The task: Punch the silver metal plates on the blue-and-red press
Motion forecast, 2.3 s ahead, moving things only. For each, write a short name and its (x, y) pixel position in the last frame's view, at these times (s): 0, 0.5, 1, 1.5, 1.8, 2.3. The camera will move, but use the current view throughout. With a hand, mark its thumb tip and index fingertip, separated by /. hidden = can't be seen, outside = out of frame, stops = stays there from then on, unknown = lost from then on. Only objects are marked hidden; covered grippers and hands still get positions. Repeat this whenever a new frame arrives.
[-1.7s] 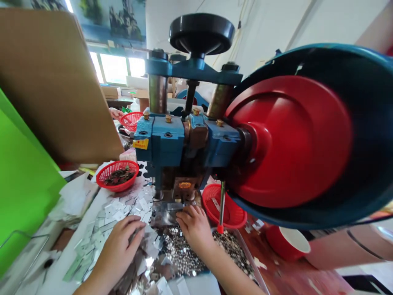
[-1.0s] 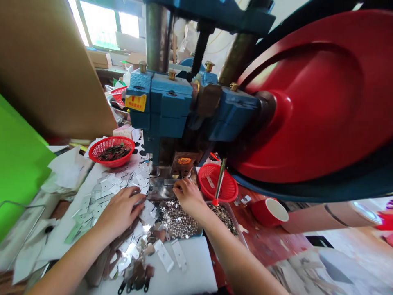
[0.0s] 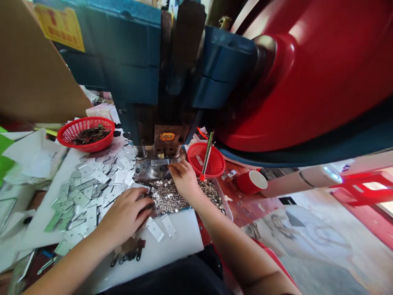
small shiny metal piece: hidden (143, 189) (159, 161) (158, 161) (159, 161) (161, 162)
left hand: (148, 208)/(152, 203) (145, 198)/(142, 201) (154, 160)/(155, 160) (154, 160)/(155, 159) (155, 160)/(156, 157) (148, 156)/(149, 153)
right hand: (170, 167)/(167, 167) (170, 189)/(165, 190) (171, 166)/(162, 161) (168, 166)/(159, 162) (167, 167)/(159, 161) (192, 168)/(185, 165)

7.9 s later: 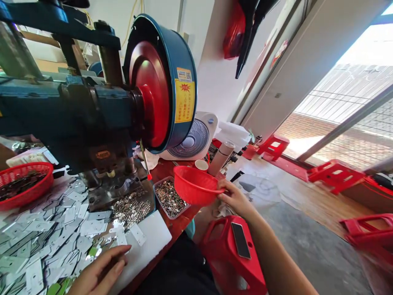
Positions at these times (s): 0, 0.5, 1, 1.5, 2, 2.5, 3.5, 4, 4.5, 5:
red plastic basket: (196, 185) (158, 164) stops
silver metal plate: (138, 234) (138, 234) (138, 234) (138, 234) (138, 232) (106, 242) (114, 182) (118, 181) (113, 182) (113, 182)
right hand: (216, 193)/(218, 193) (163, 176)/(167, 172) (166, 172)/(168, 170) (133, 253)/(135, 245) (142, 229)/(143, 238) (142, 209)/(143, 212) (119, 178)/(116, 178) (120, 178)/(117, 175) (133, 191)/(131, 192) (132, 189)/(131, 191)

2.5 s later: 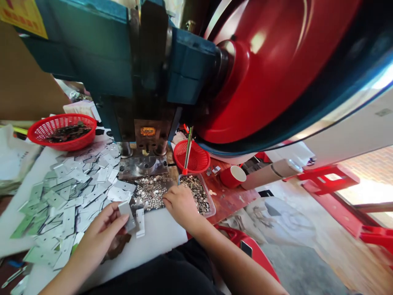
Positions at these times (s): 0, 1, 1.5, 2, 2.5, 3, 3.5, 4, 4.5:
silver metal plate: (127, 216) (144, 158) (148, 158) (144, 159) stops
left hand: (128, 212)/(126, 206) (141, 158)/(142, 158) (142, 156)/(146, 152) (122, 178)/(124, 176) (127, 185)/(128, 182) (138, 184)/(136, 184) (138, 182)/(136, 182) (138, 184)/(141, 179) (137, 187)/(136, 185)
right hand: (165, 197)/(165, 200) (150, 156)/(148, 156) (151, 156)/(148, 152) (160, 174)/(157, 173) (159, 172)/(157, 173) (160, 165)/(158, 165) (150, 157)/(148, 157) (145, 163)/(144, 158) (150, 178)/(147, 177)

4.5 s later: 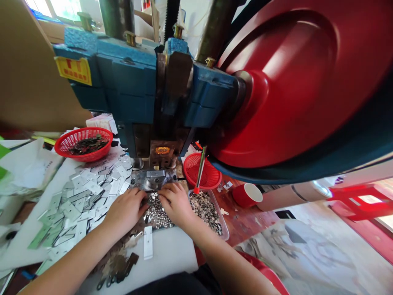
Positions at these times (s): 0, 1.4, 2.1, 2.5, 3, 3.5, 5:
left hand: (147, 203)/(145, 200) (150, 170)/(150, 168) (151, 170)/(153, 167) (151, 169)/(155, 168) stops
right hand: (160, 194)/(157, 193) (161, 179)/(154, 172) (166, 177)/(156, 170) (163, 179)/(154, 173) (162, 178)/(154, 174) (161, 180)/(154, 174) (168, 176)/(158, 171)

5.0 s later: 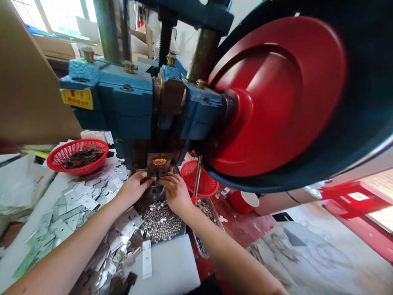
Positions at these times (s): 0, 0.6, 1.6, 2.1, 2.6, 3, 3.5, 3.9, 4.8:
silver metal plate: hidden hidden hidden hidden hidden (139, 220) (131, 209) (131, 213) (153, 182)
left hand: (151, 179)/(152, 178) (150, 181)/(152, 177) (153, 179)/(156, 176) (135, 183)/(136, 178) (90, 220)/(92, 213) (132, 218)/(138, 212) (132, 214)/(137, 202) (128, 211)/(130, 199) (148, 184)/(149, 182)
right hand: (165, 186)/(155, 181) (162, 189)/(152, 183) (158, 188)/(152, 187) (194, 196)/(185, 192) (197, 196)/(189, 190) (161, 180)/(162, 179) (164, 212)/(161, 214) (159, 211)/(159, 214) (156, 183)/(154, 182)

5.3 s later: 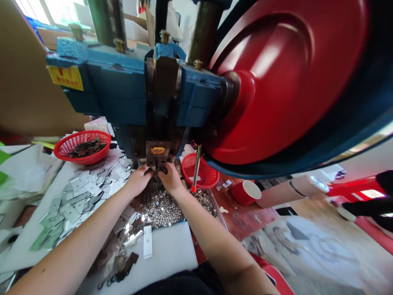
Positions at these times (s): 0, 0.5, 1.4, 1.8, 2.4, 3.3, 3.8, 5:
silver metal plate: (147, 242) (147, 242) (149, 253) (154, 252) stops
small dark metal piece: hidden hidden hidden (138, 206) (139, 208) (147, 177) (154, 173) hidden
left hand: (152, 170)/(156, 167) (144, 244)/(149, 224) (141, 225)/(141, 225) (135, 212)/(141, 205) (139, 216)/(139, 213) (142, 175)/(143, 173) (149, 171)/(151, 171) (118, 201)/(120, 198)
right hand: (161, 172)/(159, 166) (175, 198)/(170, 198) (149, 247)/(155, 236) (171, 189)/(169, 185) (181, 182)/(180, 182) (154, 180)/(153, 175) (161, 177)/(156, 173) (194, 182)/(184, 177)

